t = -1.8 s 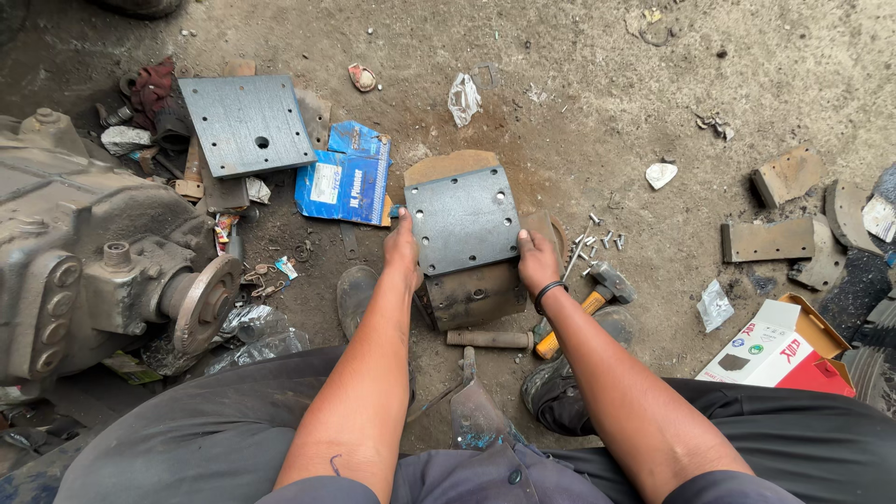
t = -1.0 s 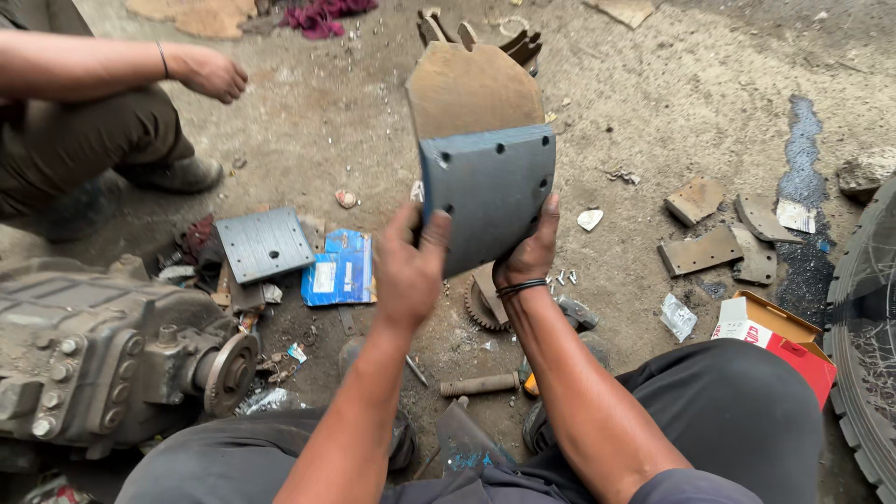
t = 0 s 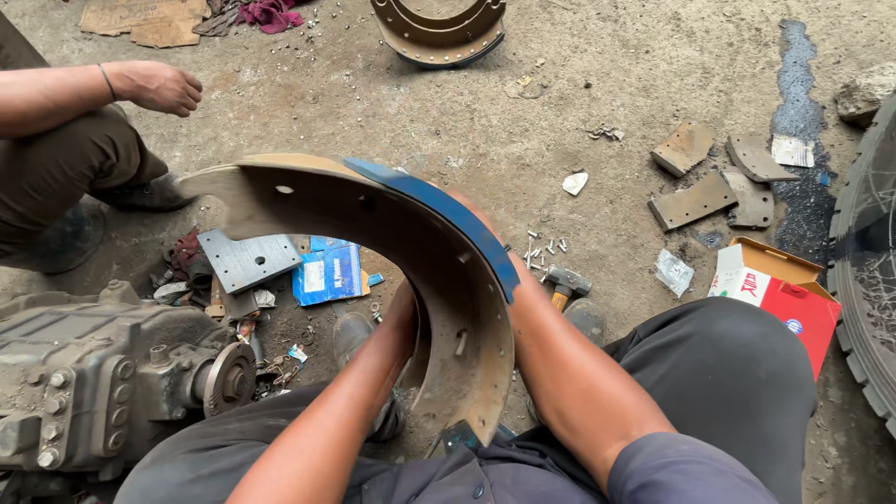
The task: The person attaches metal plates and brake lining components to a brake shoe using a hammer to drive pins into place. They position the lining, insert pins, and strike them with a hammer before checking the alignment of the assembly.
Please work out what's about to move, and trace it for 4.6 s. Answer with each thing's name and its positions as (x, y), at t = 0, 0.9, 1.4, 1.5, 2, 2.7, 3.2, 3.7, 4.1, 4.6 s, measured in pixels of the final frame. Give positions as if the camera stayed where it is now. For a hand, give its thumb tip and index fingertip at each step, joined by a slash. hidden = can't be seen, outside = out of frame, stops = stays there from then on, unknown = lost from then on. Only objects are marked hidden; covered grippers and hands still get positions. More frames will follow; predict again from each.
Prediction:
curved brake shoe with lining: (420, 259) (410, 254) (452, 258) (453, 258) (448, 264) (454, 260) (456, 254) stops
yellow-handled hammer: (563, 290) (563, 290) (563, 290) (563, 290) (548, 299) (554, 297) (628, 119) (512, 201) (680, 212) (617, 255)
left hand: (430, 265)/(452, 268) (405, 287)/(397, 300) (441, 290)/(431, 305) (441, 291)/(430, 307) (434, 291)/(409, 301) (436, 283)/(411, 290) (439, 280)/(415, 286) stops
right hand: (432, 180)/(397, 196) (443, 310)/(442, 308) (475, 316)/(472, 318) (476, 317)/(474, 321) (530, 317)/(548, 318) (544, 305)/(555, 310) (544, 159)/(554, 149) (518, 236)/(521, 236) (534, 257)/(536, 252) (565, 163)/(565, 166)

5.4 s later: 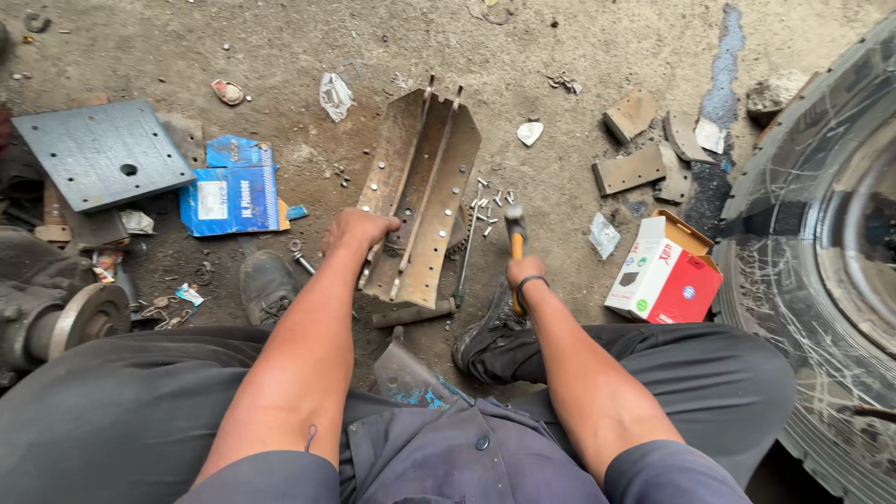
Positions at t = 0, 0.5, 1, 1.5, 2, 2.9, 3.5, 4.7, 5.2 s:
curved brake shoe with lining: (420, 196) (421, 198) (429, 204) (457, 195) (346, 179) (339, 193) (328, 190) (327, 174) (329, 173)
yellow-handled hammer: (517, 245) (509, 271) stops
left hand: (398, 223)/(363, 225) (396, 228)/(364, 232) (404, 236)/(365, 225) (378, 167)/(298, 69) (179, 126)/(131, 79) (273, 175)/(285, 184) (287, 194)/(290, 204) (310, 218)/(314, 230) (316, 230)/(318, 236)
right hand: (512, 262)/(520, 268) (457, 234)/(459, 232) (467, 213)/(451, 224) (555, 104)/(474, 145) (473, 112)/(427, 126) (372, 154)/(388, 167) (487, 170)/(490, 175) (360, 252)/(362, 250) (349, 256)/(352, 252)

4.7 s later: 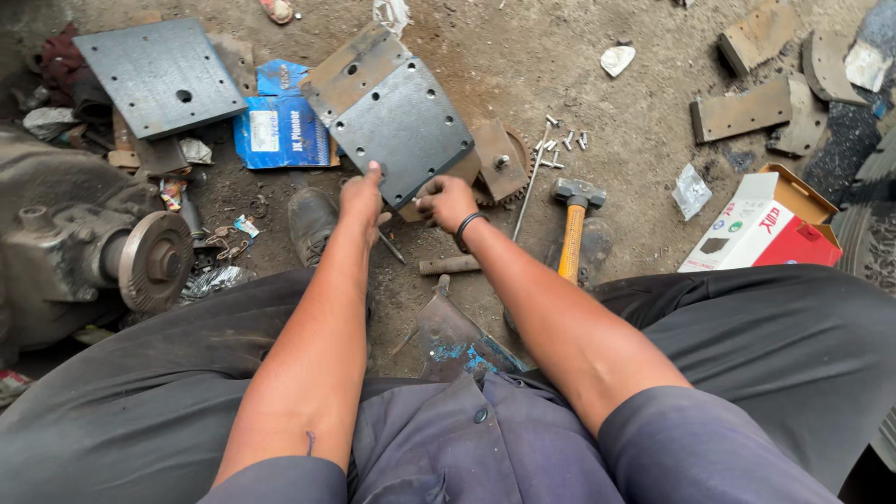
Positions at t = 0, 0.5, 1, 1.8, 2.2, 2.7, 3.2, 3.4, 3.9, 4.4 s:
curved brake shoe with lining: (392, 119) (395, 119) (396, 122) (391, 122) (394, 132) (393, 132) (394, 133) (391, 139) (419, 124) (441, 33)
left hand: (374, 163)/(377, 176) (380, 176)/(380, 183) (381, 179)/(385, 186) (382, 181)/(386, 192) (384, 184)/(385, 196) (383, 182)/(387, 198) (376, 169)/(383, 189) (367, 153)/(370, 161) (413, 111)/(407, 113) outside
right hand: (420, 201)/(422, 199) (409, 205)/(412, 200) (404, 203)/(412, 202) (409, 210)/(415, 198) (409, 250)/(405, 201) (408, 260)/(403, 201) (412, 244)/(408, 205) (428, 208)/(437, 183) (408, 200)/(461, 150) (504, 125)/(492, 80)

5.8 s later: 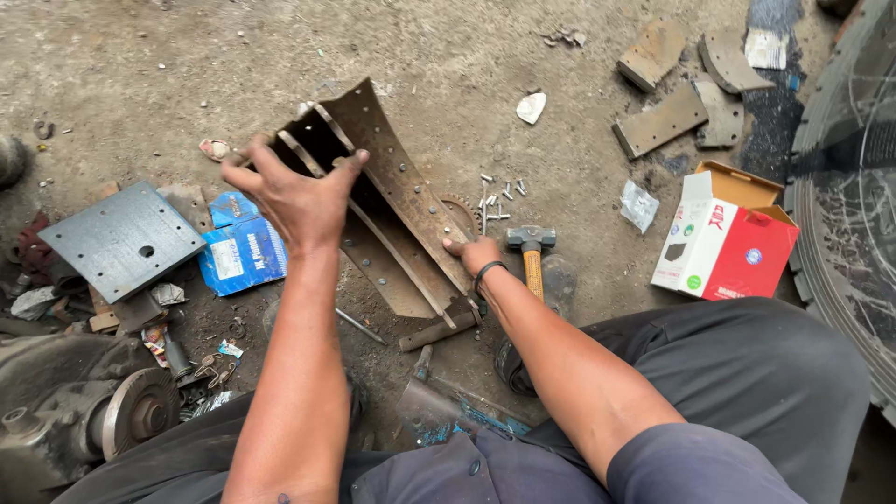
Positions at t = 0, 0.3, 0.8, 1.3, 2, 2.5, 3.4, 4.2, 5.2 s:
curved brake shoe with lining: (385, 203) (386, 204) (394, 195) (393, 193) (392, 192) (389, 192) (394, 190) (396, 195) (412, 211)
yellow-handled hammer: (532, 259) (532, 259) (535, 275) (489, 283) (633, 245) (599, 126) (638, 57) (704, 206) (541, 240)
left hand: (362, 158)/(263, 139) (352, 156)/(267, 132) (388, 149)/(302, 87) (395, 127)/(324, 66) (395, 127)/(321, 65) (393, 126)/(318, 65) (400, 128)/(315, 52) (393, 127)/(307, 59) (413, 177)/(313, 102)
right hand: (444, 244)/(460, 248) (438, 244)/(454, 248) (532, 281)/(553, 266) (479, 291)/(487, 285) (504, 260)/(515, 247) (535, 172)/(533, 173) (509, 257)/(525, 224) (472, 241)/(482, 224) (434, 241)/(453, 248)

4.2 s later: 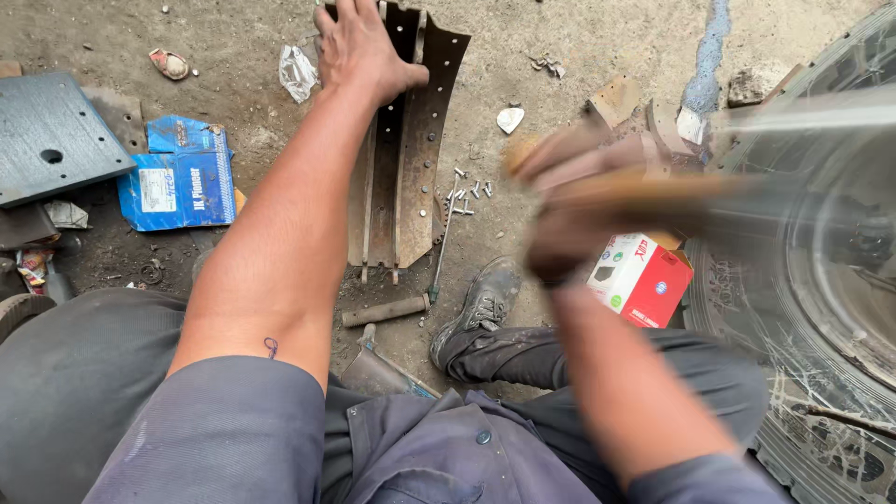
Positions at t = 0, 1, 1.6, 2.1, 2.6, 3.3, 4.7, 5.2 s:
curved brake shoe with lining: (403, 147) (411, 169) (403, 186) (295, 160) (322, 170) (318, 156) (420, 195) (420, 195)
gray lining plate with large hole: (48, 137) (48, 137) (48, 137) (48, 137) (48, 137) (36, 139) (403, 127) (359, 275)
yellow-handled hammer: (686, 196) (513, 239) stops
left hand: (420, 78)/outside (448, 122)/(371, 21) outside/(196, 45) (190, 157)/(204, 159) (269, 176)/(292, 198) (35, 179)/(71, 199) (330, 105)/(334, 139) (320, 252)/(303, 253)
right hand: (486, 196)/(496, 184) (415, 209)/(428, 221) (482, 23)/(470, 14) (357, 87)/(362, 59) (362, 164)/(363, 128) (346, 221)/(360, 143) (461, 146)/(467, 138) (394, 243)/(410, 239)

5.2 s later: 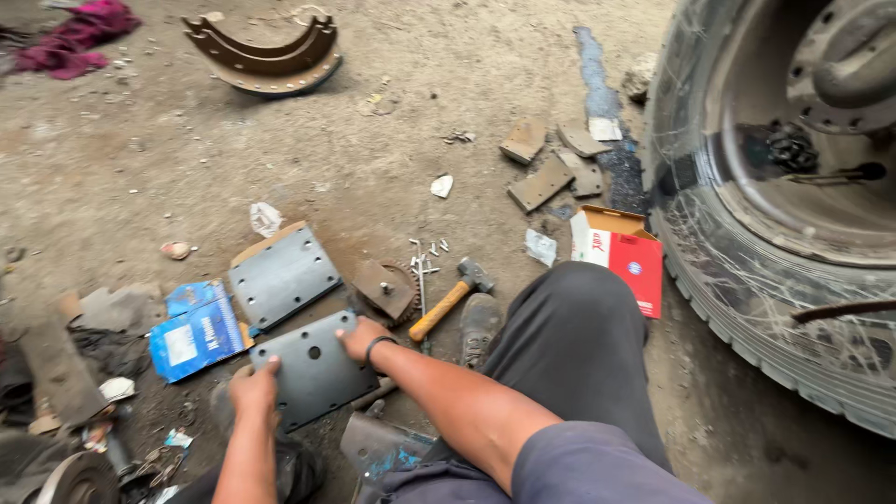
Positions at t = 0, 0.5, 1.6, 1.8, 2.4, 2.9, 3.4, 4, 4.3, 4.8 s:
curved brake shoe with lining: (287, 284) (287, 284) (251, 295) (248, 293) (242, 282) (252, 275) (263, 252) (280, 250) stops
gray lining plate with large hole: (314, 368) (299, 361) (282, 347) (277, 346) (274, 335) (285, 326) (298, 302) (311, 304) stops
long thin screwdriver: (421, 287) (421, 287) (421, 287) (421, 287) (421, 287) (421, 287) (421, 287) (436, 319) (438, 302) (434, 322)
left hand: (277, 357)/(267, 362) (300, 359)/(264, 369) (294, 363)/(268, 361) (292, 361)/(269, 359) (293, 354)/(270, 358) (312, 344)/(270, 359) stops
right hand: (337, 332)/(357, 325) (345, 347)/(359, 323) (350, 326)/(359, 309) (354, 319)/(362, 308) (349, 312)/(357, 306) (352, 314)/(360, 308) (427, 297)/(437, 296) (431, 301)/(441, 303) (438, 294)/(443, 286) (423, 273)/(402, 260)

